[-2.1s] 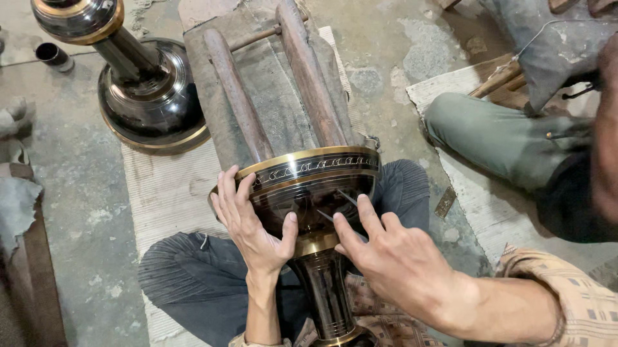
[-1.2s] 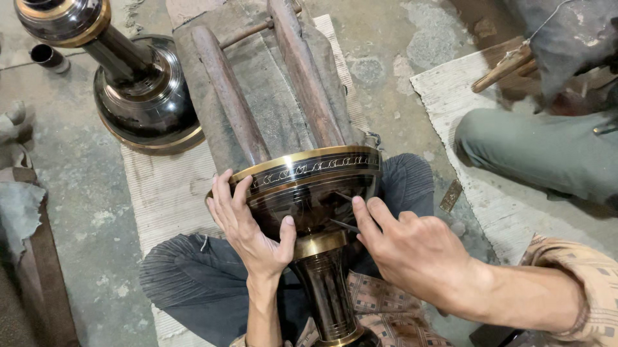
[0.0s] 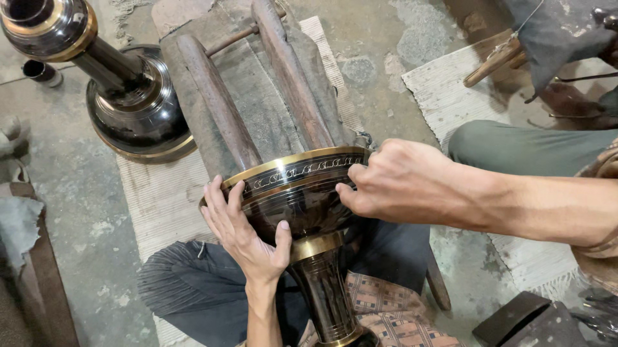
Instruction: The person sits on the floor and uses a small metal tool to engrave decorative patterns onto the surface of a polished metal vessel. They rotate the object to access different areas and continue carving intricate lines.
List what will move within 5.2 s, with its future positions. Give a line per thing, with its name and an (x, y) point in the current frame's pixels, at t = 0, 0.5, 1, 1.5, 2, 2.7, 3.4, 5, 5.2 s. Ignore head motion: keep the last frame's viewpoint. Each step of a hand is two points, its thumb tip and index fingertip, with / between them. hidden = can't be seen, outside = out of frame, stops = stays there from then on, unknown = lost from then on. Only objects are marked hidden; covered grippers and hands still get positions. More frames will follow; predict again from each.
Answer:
metal divider compass: hidden (356, 209) (398, 238) hidden hidden (406, 258) hidden hidden hidden
left hand: (287, 218)/(236, 181) (281, 253)/(227, 234) (320, 308)/(313, 272) (334, 321)/(331, 286) (333, 319)/(329, 283) (332, 308)/(331, 286) (331, 333)/(320, 301) outside (279, 288)/(258, 255)
right hand: (365, 193)/(345, 181) (383, 207)/(355, 185) (390, 250)/(407, 230) (371, 178)/(375, 153) (383, 183)/(388, 158) (426, 282)/(430, 252) (373, 287)/(371, 260) (442, 234)/(448, 220) (378, 250)/(387, 224)

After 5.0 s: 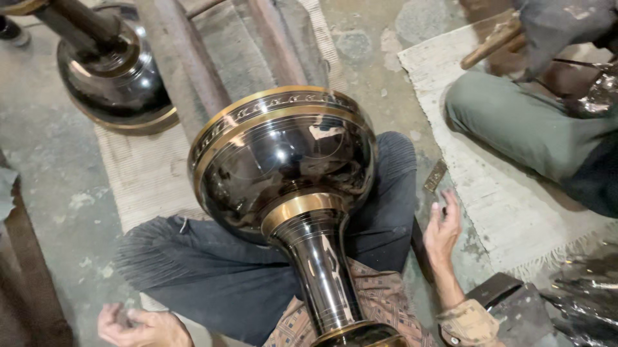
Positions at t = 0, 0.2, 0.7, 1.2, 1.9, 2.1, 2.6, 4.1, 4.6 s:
black and gold metal vase with engraved band: (299, 200) (299, 200) (321, 191) (295, 204) (266, 179) (272, 157) (268, 137) (275, 183) (281, 179)
engraving tool with dark handle: hidden hidden hidden hidden hidden hidden hidden (316, 119) (322, 99)
left hand: (123, 306)/(99, 317) (268, 246)/(248, 213) (318, 173)/(324, 117) (314, 280)/(311, 266) (280, 230)/(271, 210) (258, 216)/(250, 191) (268, 187)/(261, 156) (334, 301)/(330, 295) (336, 280)/(332, 289)
right hand: (436, 203)/(443, 190) (371, 215)/(382, 190) (314, 264)/(306, 251) (380, 231)/(384, 215) (394, 178)/(390, 141) (426, 206)/(444, 187) (413, 195)/(389, 188) (317, 112)/(314, 74) (292, 113)/(302, 63)

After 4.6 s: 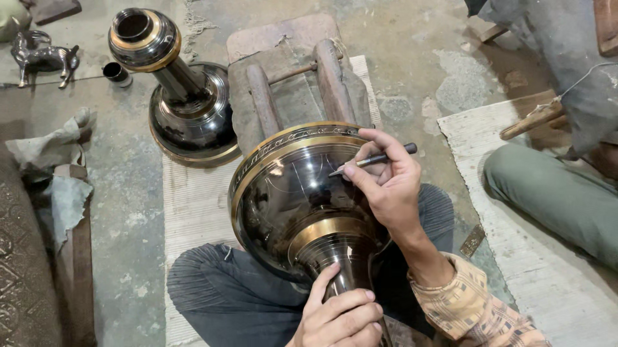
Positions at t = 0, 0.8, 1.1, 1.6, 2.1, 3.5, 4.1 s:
engraving tool with dark handle: (374, 160) (373, 161) (373, 164) (377, 167) (376, 169) (377, 176) (377, 177)
left hand: (377, 322)/(374, 329) (379, 327)/(374, 318) (377, 329)/(373, 319) (381, 333)/(375, 322) (382, 337)/(376, 322) (379, 335)/(373, 320) (378, 331)/(374, 318)
right hand: (347, 169)/(360, 133) (343, 167)/(349, 146) (342, 167)/(348, 162) (344, 171)/(351, 172) (344, 174)/(349, 172) (344, 180)/(351, 180) (343, 180)/(349, 181)

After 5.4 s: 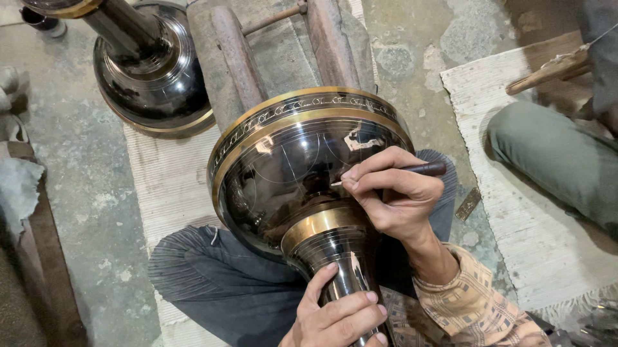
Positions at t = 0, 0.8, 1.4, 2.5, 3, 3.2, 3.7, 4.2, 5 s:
engraving tool with dark handle: (391, 174) (394, 186) (393, 192) (412, 170) (399, 166) (368, 148) (433, 163) (411, 185) (394, 187)
right hand: (346, 180)/(355, 185) (350, 190)/(357, 195) (349, 195)/(357, 202) (383, 173)/(397, 177) (362, 177)/(374, 159) (329, 169)/(328, 141) (400, 168)/(407, 155) (369, 192)/(376, 188) (347, 191)/(356, 197)

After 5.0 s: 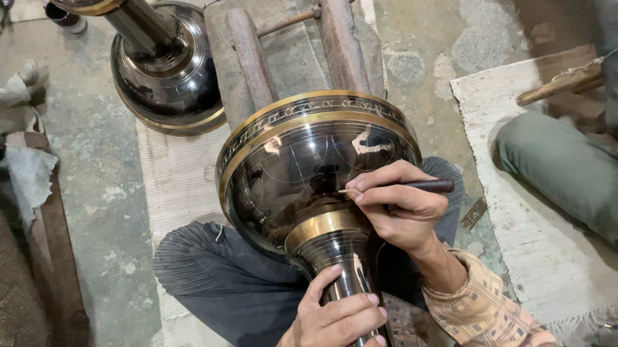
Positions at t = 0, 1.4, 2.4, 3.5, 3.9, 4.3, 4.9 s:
engraving tool with dark handle: (398, 188) (362, 152) (355, 156) (355, 153) stops
right hand: (351, 190)/(360, 196) (327, 172)/(324, 173) (318, 177)/(315, 180) (316, 177)/(317, 180) (315, 174)/(312, 177) (317, 175)/(317, 181) (325, 180)/(323, 185)

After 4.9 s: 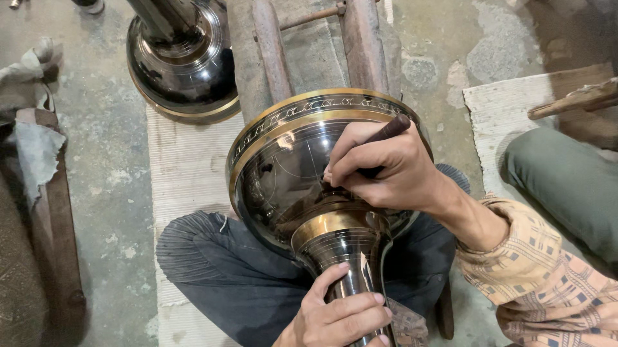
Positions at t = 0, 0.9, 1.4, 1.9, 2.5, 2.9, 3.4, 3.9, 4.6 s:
engraving tool with dark handle: (371, 147) (382, 155) (392, 165) (399, 169) (436, 192) (436, 187) (436, 188) (432, 193) (427, 197)
left hand: (389, 330)/(385, 319) (384, 330)/(382, 320) (382, 330)/(379, 329) (381, 330)/(381, 338) (386, 332)/(384, 316) (384, 330)/(384, 323) stops
right hand: (340, 176)/(338, 181) (349, 186)/(350, 190) (357, 192)/(361, 199) (365, 195)/(367, 201) (397, 177)/(410, 179) (393, 172)/(404, 177) (393, 172)/(404, 179) (390, 176)/(400, 184) (384, 181)/(394, 192)

